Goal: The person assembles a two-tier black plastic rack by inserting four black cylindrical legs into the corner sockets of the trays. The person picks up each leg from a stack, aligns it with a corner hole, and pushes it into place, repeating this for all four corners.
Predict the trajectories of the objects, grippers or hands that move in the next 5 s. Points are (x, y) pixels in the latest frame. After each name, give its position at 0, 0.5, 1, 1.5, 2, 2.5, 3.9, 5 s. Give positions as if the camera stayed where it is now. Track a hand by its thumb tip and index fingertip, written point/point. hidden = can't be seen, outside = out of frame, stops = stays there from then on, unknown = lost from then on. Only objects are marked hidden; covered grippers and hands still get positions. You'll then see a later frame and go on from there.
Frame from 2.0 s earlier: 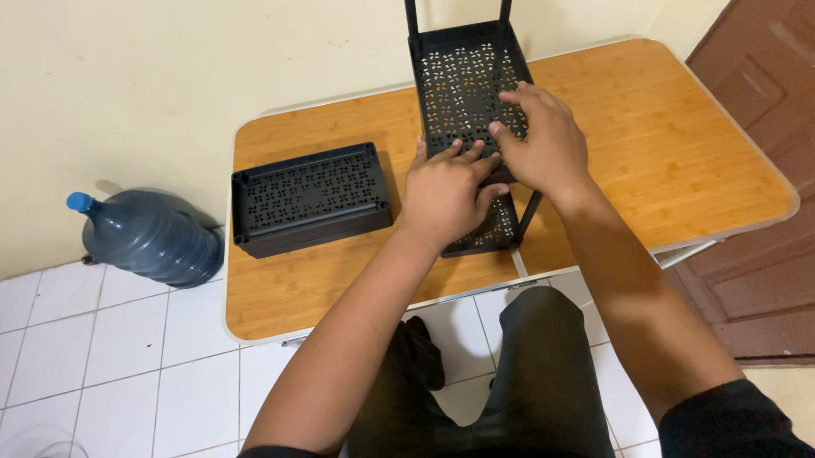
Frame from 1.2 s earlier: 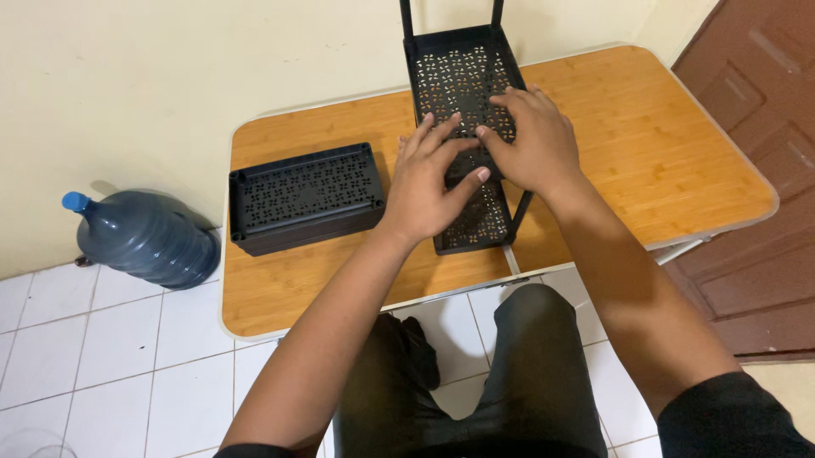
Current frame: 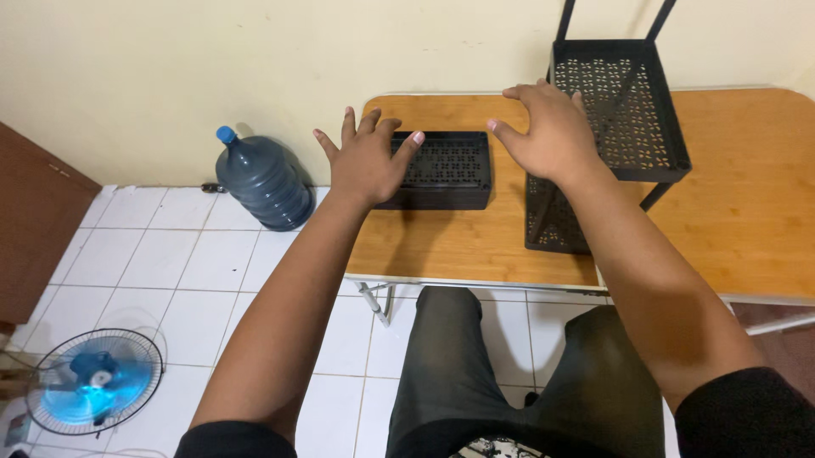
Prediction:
black two-tier plastic rack: (611, 127) (611, 127) (611, 127) (611, 127) (611, 127) (611, 127) (611, 127) (592, 104)
black cylindrical leg: hidden hidden hidden (417, 178) (418, 181) (417, 178) (488, 90) (554, 59)
left hand: (420, 137)/(392, 124) (383, 154)/(359, 143) (387, 177)/(379, 167) (381, 179)/(383, 173) (384, 181)/(389, 176) (387, 182)/(391, 175) (501, 118)/(503, 94) (556, 97)/(560, 61)
right hand: (493, 125)/(511, 93) (441, 158)/(453, 129) (440, 185)/(445, 165) (456, 182)/(449, 175) (456, 186)/(450, 177) (456, 180)/(452, 173) (511, 179)/(527, 142) (538, 155)/(551, 141)

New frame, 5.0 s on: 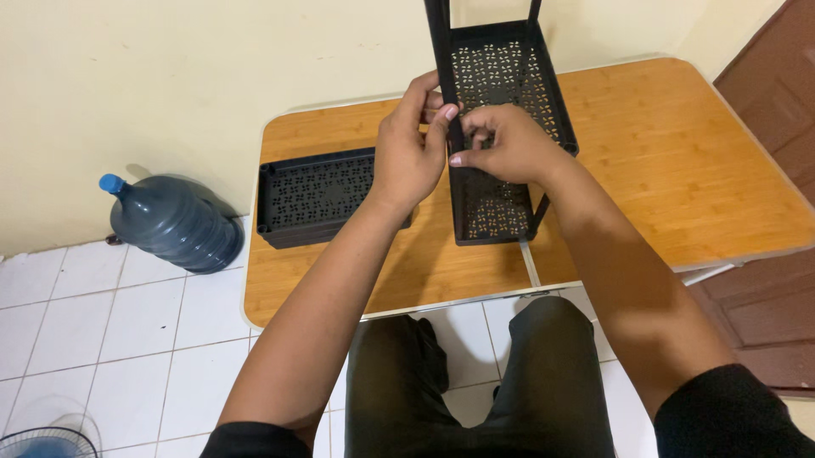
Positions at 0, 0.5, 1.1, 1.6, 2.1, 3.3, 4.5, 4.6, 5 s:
black cylindrical leg: (444, 64) (469, 49) (449, 51) (452, 51) (450, 49) (444, 51) stops
left hand: (453, 107)/(448, 68) (463, 112)/(458, 72) (453, 118)/(453, 81) (450, 121)/(461, 97) (459, 111)/(466, 74) (482, 94)/(454, 96) (475, 97)/(446, 96) (478, 96)/(449, 97) (477, 64)/(457, 96)
right hand: (454, 166)/(464, 149) (457, 159)/(451, 148) (459, 152)/(442, 139) (459, 150)/(451, 147) (458, 153)/(446, 141) (457, 158)/(447, 150) (451, 162)/(446, 148) (452, 160)/(446, 144) (453, 157)/(455, 144)

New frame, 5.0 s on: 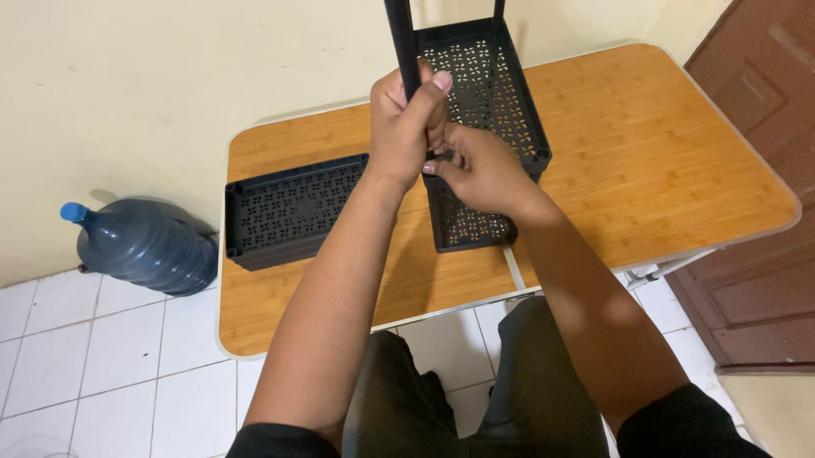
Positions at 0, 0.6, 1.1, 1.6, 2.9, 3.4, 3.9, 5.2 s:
left hand: (443, 75)/(426, 107) (440, 71)/(448, 73) (468, 87)/(437, 100) (461, 88)/(427, 107) (457, 100)/(423, 111) (456, 104)/(422, 110) (459, 96)/(423, 108) (458, 92)/(438, 83)
right hand: (428, 167)/(429, 153) (440, 158)/(433, 139) (444, 161)/(439, 146) (436, 165)/(436, 157) (437, 172)/(434, 161) (436, 174)/(431, 160) (433, 174)/(434, 162) (435, 157)/(436, 142)

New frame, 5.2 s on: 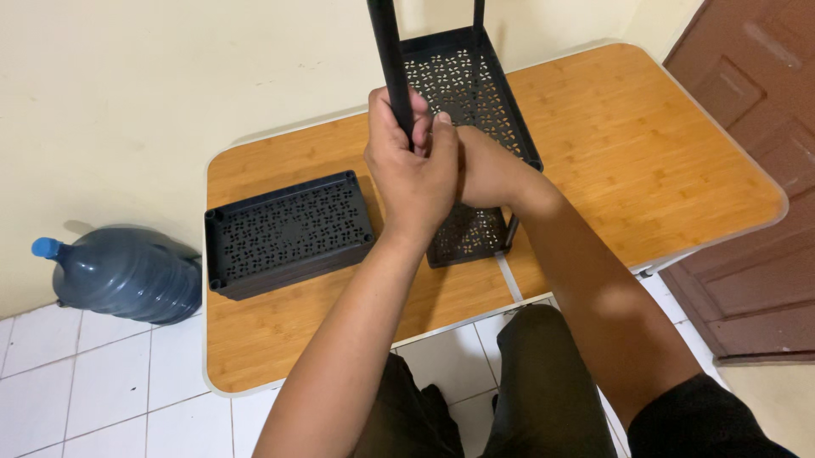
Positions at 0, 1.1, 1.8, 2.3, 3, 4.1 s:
left hand: (444, 114)/(422, 107) (439, 110)/(420, 121) (438, 116)/(418, 128) (437, 122)/(413, 133) (435, 123)/(407, 133) (441, 116)/(412, 139)
right hand: (422, 178)/(422, 163) (423, 186)/(417, 168) (419, 191)/(413, 171) (421, 193)/(422, 180) (420, 195)/(427, 181) (420, 191)/(418, 176)

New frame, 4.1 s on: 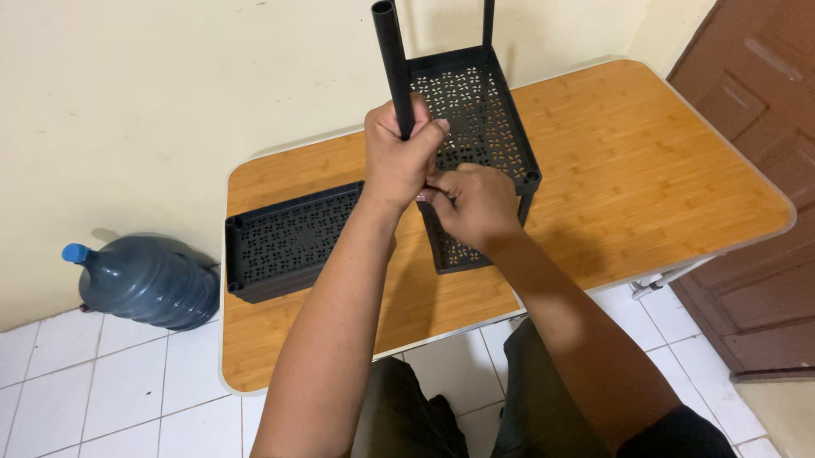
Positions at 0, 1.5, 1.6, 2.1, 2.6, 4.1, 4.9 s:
black cylindrical leg: (400, 98) (394, 92) (392, 93) (401, 89) (404, 94) (405, 94) (383, 88)
left hand: (442, 122)/(416, 143) (452, 129)/(425, 128) (446, 118)/(421, 131) (443, 127)/(421, 139) (446, 132)/(417, 142) (437, 153)/(423, 153) (416, 142)/(399, 154)
right hand: (424, 193)/(423, 179) (431, 198)/(447, 194) (428, 198)/(445, 195) (429, 191)/(438, 193) (420, 188)/(436, 185) (505, 202)/(505, 180) (470, 208)/(486, 184)

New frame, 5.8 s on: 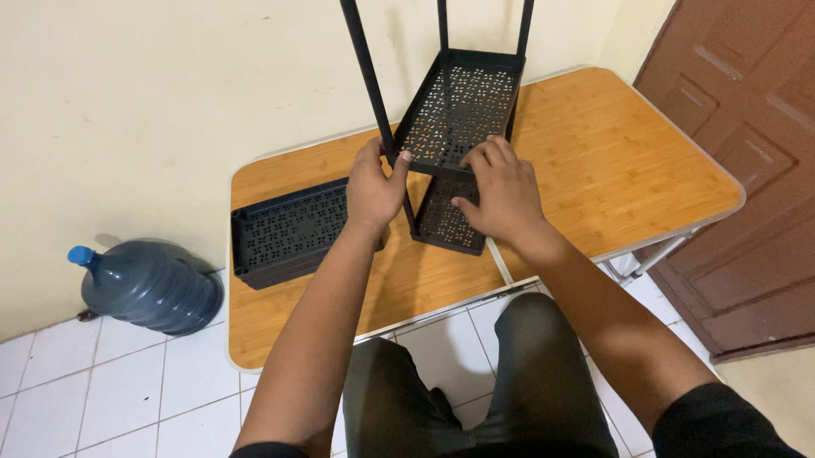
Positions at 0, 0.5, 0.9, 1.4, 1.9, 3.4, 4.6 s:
black two-tier plastic rack: (460, 122) (461, 139) stops
black cylindrical leg: (371, 80) (371, 102) stops
black cylindrical leg: hidden hidden hidden hidden hidden (317, 252) (297, 214)
left hand: (408, 151)/(390, 140) (393, 196)/(362, 167) (372, 219)/(339, 187) (324, 239)/(290, 212) (300, 259)/(277, 235) (307, 256)/(300, 256) (293, 217)/(279, 198)
right hand: (457, 204)/(465, 165) (457, 222)/(460, 170) (445, 236)/(445, 181) (377, 273)/(365, 223) (347, 280)/(329, 240) (342, 251)/(340, 238) (352, 227)/(356, 234)

